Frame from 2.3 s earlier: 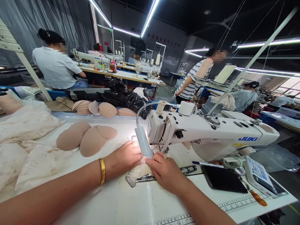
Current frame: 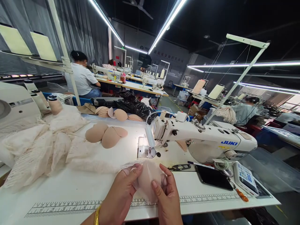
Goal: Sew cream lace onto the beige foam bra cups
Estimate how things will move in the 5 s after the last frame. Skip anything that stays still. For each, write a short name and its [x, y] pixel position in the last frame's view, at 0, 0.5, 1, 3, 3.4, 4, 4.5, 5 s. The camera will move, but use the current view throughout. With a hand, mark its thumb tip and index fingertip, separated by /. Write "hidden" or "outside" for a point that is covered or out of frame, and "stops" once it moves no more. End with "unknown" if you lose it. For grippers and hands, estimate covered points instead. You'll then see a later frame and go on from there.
beige foam bra cup with cream lace: [148, 179] [151, 178] [149, 174] [149, 167] [148, 160] [148, 158] [146, 155] [151, 159]
left hand: [146, 163]/[149, 163] [151, 160]/[155, 162] [137, 175]/[137, 181] [133, 161]/[139, 165] [141, 156]/[144, 159] [141, 158]/[142, 161] [142, 169]/[141, 160] [136, 158]/[141, 162]
right hand: [155, 178]/[160, 165] [153, 180]/[162, 163] [154, 160]/[150, 166] [159, 159]/[155, 164] [163, 153]/[158, 152] [162, 151]/[158, 151] [156, 158]/[153, 161] [160, 156]/[157, 162]

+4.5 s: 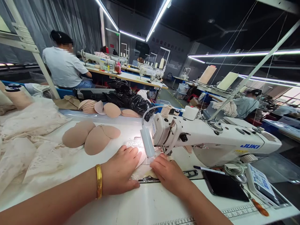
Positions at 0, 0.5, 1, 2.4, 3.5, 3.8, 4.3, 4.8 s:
beige foam bra cup with cream lace: [142, 164] [149, 169] [146, 162] [147, 164] [143, 157] [140, 149] [137, 145] [137, 145]
cream lace piece: [47, 161] [47, 161] [47, 161] [47, 161] [47, 161] [47, 161] outside outside
left hand: [137, 183]/[135, 170] [130, 168]/[136, 173] unknown
right hand: [155, 166]/[152, 170] [160, 166]/[157, 173] [154, 165]/[150, 157] [161, 158]/[158, 157] [155, 167]/[150, 171] [156, 164]/[149, 162] [157, 164]/[152, 163] outside

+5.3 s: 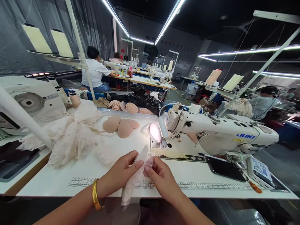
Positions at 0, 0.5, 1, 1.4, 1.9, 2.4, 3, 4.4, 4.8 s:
cream lace piece: [138, 173] [158, 171] [188, 180] [147, 165] [143, 158] [143, 157] [143, 158] [152, 136] [153, 148]
beige foam bra cup: [110, 126] [110, 126] [110, 126] [110, 126] [109, 125] [114, 122] [112, 123] [153, 140] [153, 148]
left hand: [145, 161]/[137, 167] [142, 151]/[144, 152] [140, 156]/[149, 154] [140, 151]/[138, 156] [127, 127]/[128, 120] [125, 120]/[126, 113] [115, 116]/[118, 117] [148, 135]/[142, 137] [145, 155]/[146, 158]
right hand: [147, 165]/[147, 168] [182, 164]/[177, 174] [194, 153]/[194, 164] [166, 145]/[165, 154] [157, 145]/[158, 150] [158, 145]/[156, 152] [157, 145]/[157, 151] [169, 138]/[165, 140] [160, 152]/[157, 155]

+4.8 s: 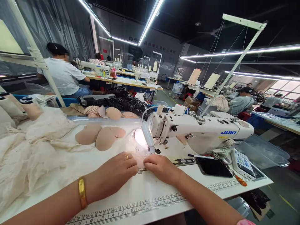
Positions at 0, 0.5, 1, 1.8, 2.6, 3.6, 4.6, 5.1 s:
cream lace piece: [138, 161] [145, 159] [146, 159] [147, 158] [146, 158] [132, 185] [134, 182] [137, 180]
beige foam bra cup: [140, 159] [147, 154] [149, 153] [148, 153] [146, 153] [136, 191] [138, 187] [142, 186]
left hand: [129, 171]/[130, 176] [141, 159]/[138, 166] [144, 159]/[144, 164] [146, 153]/[144, 159] [143, 149]/[144, 153] [128, 168]/[131, 167] [131, 169]/[133, 166] [139, 167]/[144, 168]
right hand: [148, 163]/[144, 168] [156, 159]/[148, 161] [155, 162]/[148, 165] [155, 157]/[149, 155] [156, 156]/[150, 155] [150, 194]/[151, 177] [152, 187]/[156, 168] [150, 188]/[157, 169]

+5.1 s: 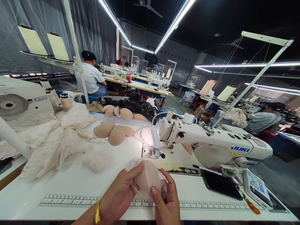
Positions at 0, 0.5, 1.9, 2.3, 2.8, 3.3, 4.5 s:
cream lace piece: [143, 175] [150, 178] [154, 172] [153, 166] [153, 165] [155, 162] [153, 160]
beige foam bra cup: [149, 177] [152, 169] [153, 160] [153, 157] [153, 156] [153, 154] [153, 160]
left hand: [147, 162]/[150, 165] [140, 191]/[140, 200] [138, 163]/[147, 171] [138, 157]/[145, 162] [140, 156]/[144, 160] [146, 153]/[147, 160] [144, 165]/[149, 165]
right hand: [154, 185]/[161, 170] [157, 172]/[150, 175] [162, 158]/[154, 159] [162, 158]/[155, 159] [161, 163]/[156, 167] [166, 160]/[159, 160] [164, 159]/[157, 158]

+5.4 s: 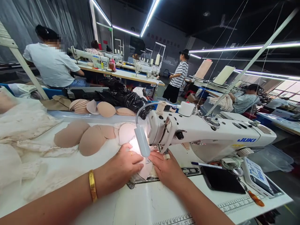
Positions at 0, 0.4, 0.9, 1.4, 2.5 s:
cream lace piece: [144, 170] [146, 170] [146, 170] [145, 164] [135, 141]
beige foam bra cup: [144, 167] [145, 167] [145, 167] [143, 161] [135, 140]
left hand: [129, 167]/[136, 173] [132, 165]/[137, 171] [134, 165]/[139, 171] [133, 165]/[139, 170] [122, 139]/[130, 139]
right hand: [158, 162]/[146, 158] [160, 163]/[148, 157] [164, 158]/[156, 156] [160, 164]/[152, 165] [157, 166]/[147, 163]

